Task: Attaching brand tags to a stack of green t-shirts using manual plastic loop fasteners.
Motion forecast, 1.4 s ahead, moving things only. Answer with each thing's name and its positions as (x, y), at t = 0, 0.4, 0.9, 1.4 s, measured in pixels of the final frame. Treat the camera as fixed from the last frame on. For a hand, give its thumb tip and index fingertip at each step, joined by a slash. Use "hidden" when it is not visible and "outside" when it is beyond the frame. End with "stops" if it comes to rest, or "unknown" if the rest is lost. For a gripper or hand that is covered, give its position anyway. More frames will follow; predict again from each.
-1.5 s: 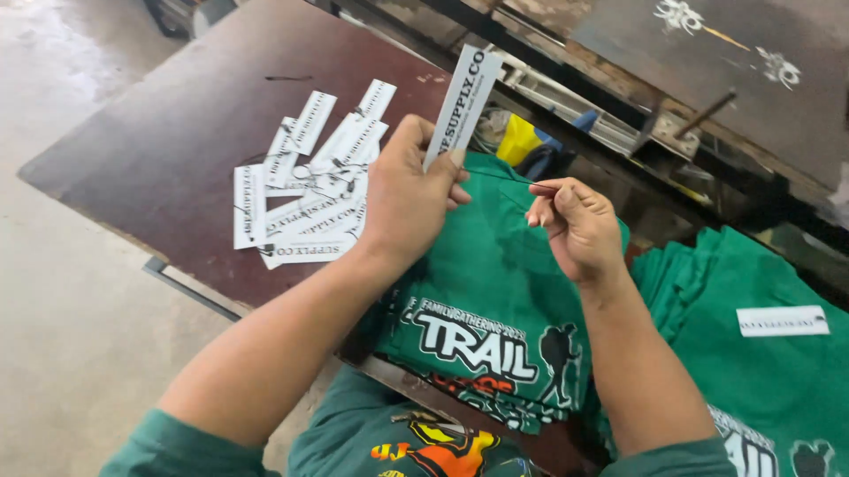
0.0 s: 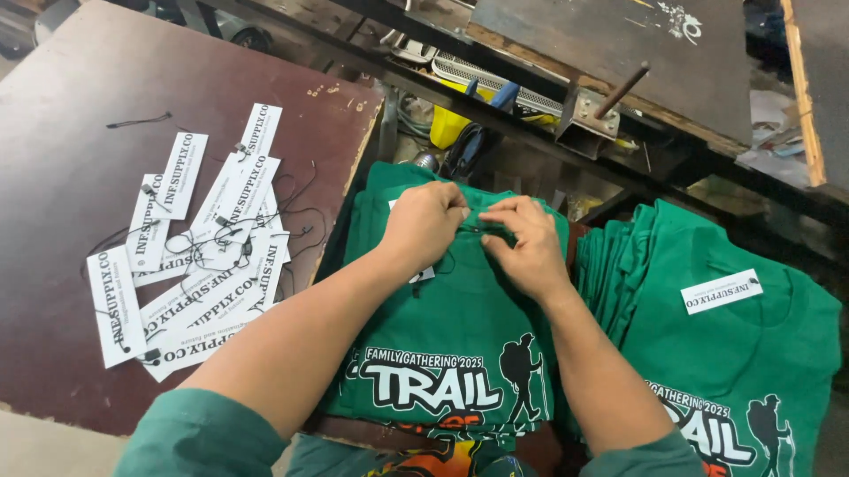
right hand: (484, 238)/(480, 219) (477, 219)/(483, 226) (481, 232)/(487, 225) (477, 237)/(480, 232)

